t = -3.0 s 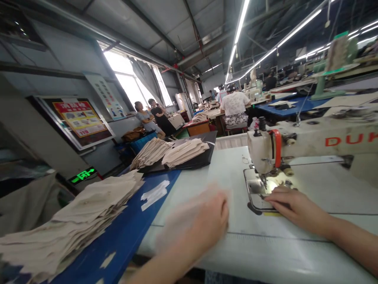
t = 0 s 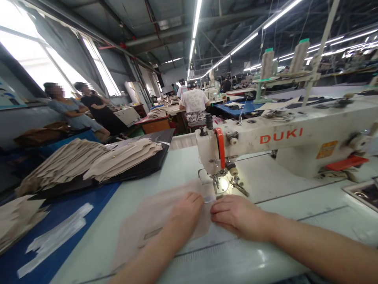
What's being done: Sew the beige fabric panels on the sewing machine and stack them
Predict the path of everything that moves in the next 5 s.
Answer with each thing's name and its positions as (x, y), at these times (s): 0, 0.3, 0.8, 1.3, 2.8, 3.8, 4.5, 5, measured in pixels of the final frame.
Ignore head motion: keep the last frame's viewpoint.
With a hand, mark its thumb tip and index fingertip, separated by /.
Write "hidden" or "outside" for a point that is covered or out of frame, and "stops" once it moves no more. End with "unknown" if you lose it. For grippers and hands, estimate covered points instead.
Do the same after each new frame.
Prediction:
beige zippered fabric panel: (162, 225) (165, 221) (169, 213) (172, 208) (169, 211) (174, 213) (173, 208) (174, 204)
small white label: (206, 199) (210, 201) hidden hidden (187, 194) (191, 198) hidden hidden
left hand: (197, 202)/(203, 207) (198, 205)/(208, 204) (205, 198)/(211, 204) (206, 195)/(213, 200) (204, 199)/(213, 200) (211, 206)/(217, 196) (213, 200)/(219, 191) (213, 197)/(219, 189)
right hand: (215, 223)/(212, 227) (217, 224)/(218, 227) (218, 225)/(220, 225) (217, 226)/(221, 226) (217, 202)/(218, 203) (219, 195)/(220, 197) (222, 192)/(224, 195) (222, 191)/(224, 195)

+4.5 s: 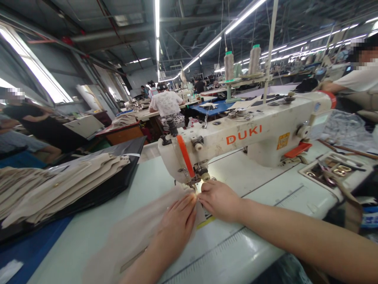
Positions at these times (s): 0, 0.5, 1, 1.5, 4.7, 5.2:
beige zippered fabric panel: (145, 235) (146, 229) (146, 228) (147, 227) (41, 188) hidden
left hand: (192, 211)/(197, 199) (192, 208)/(197, 198) (193, 207)/(198, 197) (192, 202)/(195, 193) unknown
right hand: (200, 200)/(203, 203) (200, 199)/(203, 203) (201, 200)/(204, 203) (202, 202)/(204, 203) (197, 224)/(196, 230) (195, 222)/(197, 231)

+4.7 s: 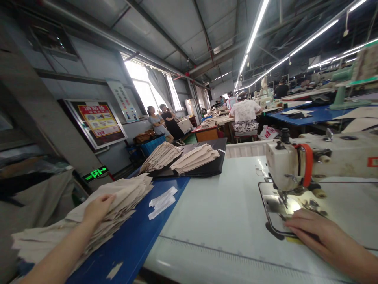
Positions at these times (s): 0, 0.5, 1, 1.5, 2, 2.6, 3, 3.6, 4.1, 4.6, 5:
beige zippered fabric panel: hidden hidden (146, 141) (244, 217) (233, 219) (233, 222) (233, 222) (233, 222) (233, 222) (233, 222) (228, 220)
small white label: hidden hidden hidden hidden hidden hidden hidden (165, 199) (170, 196) (260, 211) (269, 213)
right hand: (290, 228)/(285, 233) (289, 224)/(287, 235) (289, 224)/(290, 235) (289, 221)/(280, 220) (289, 251)/(272, 234) (290, 257)/(270, 229) (289, 255)/(270, 229) (291, 255)/(271, 230) (289, 251)/(270, 229) (294, 223)/(286, 225) (291, 244)/(285, 245)

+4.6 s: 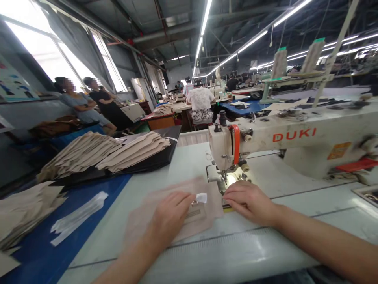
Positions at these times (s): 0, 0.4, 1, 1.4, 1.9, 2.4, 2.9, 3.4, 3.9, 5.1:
small white label: (201, 198) (211, 196) (191, 192) (191, 193) stops
left hand: (186, 202)/(195, 199) (202, 197)/(209, 199) (204, 200)/(214, 202) (210, 197)/(217, 202) (208, 205)/(216, 196) (209, 204)/(218, 198) (211, 205)/(219, 198) stops
right hand: (227, 200)/(222, 204) (225, 219)/(221, 221) (224, 225)/(221, 222) (223, 227)/(222, 222) (223, 225)/(224, 224) (223, 224)/(223, 223) (224, 222)/(225, 225) (224, 222)/(226, 223) (224, 212)/(223, 216) (224, 205)/(224, 206)

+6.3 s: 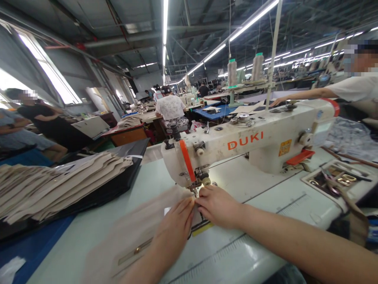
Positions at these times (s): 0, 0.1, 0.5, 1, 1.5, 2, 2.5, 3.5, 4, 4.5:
beige zippered fabric panel: (145, 235) (145, 236) (147, 235) (149, 230) (150, 230) (148, 232) (150, 227) (98, 275) (85, 219) (75, 179)
small white label: (168, 211) (170, 212) (171, 209) (171, 207) (172, 208) (172, 208) (172, 203) hidden hidden hidden
left hand: (190, 212)/(197, 204) (191, 214)/(199, 205) (192, 213)/(199, 205) (192, 212)/(201, 203) (193, 211)/(200, 203) (194, 213)/(198, 204) (192, 206)/(195, 197) outside/(43, 278) unknown
right hand: (197, 209)/(198, 207) (197, 209)/(199, 208) (198, 207)/(201, 207) (199, 204)/(202, 206) (199, 204)/(203, 206) (201, 206)/(203, 209) (201, 204)/(205, 209) (198, 223)/(197, 233) (198, 220)/(195, 232) (199, 230)/(195, 236)

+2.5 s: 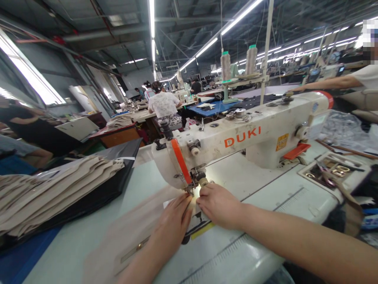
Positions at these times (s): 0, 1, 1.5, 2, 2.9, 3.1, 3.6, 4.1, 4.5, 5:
beige zippered fabric panel: (145, 233) outside (68, 232) (53, 187) hidden hidden hidden hidden hidden hidden
beige zippered fabric panel: hidden hidden hidden hidden outside outside (126, 281) outside (132, 280) outside
left hand: (189, 207)/(192, 197) outside unknown
right hand: (198, 204)/(202, 209) (195, 225)/(195, 235) (196, 222)/(193, 234) (197, 232)/(193, 239) (194, 233)/(195, 238) (194, 227)/(196, 235) (193, 224)/(193, 231) (191, 253)/(187, 256) (193, 249)/(185, 259) (196, 237)/(189, 242)

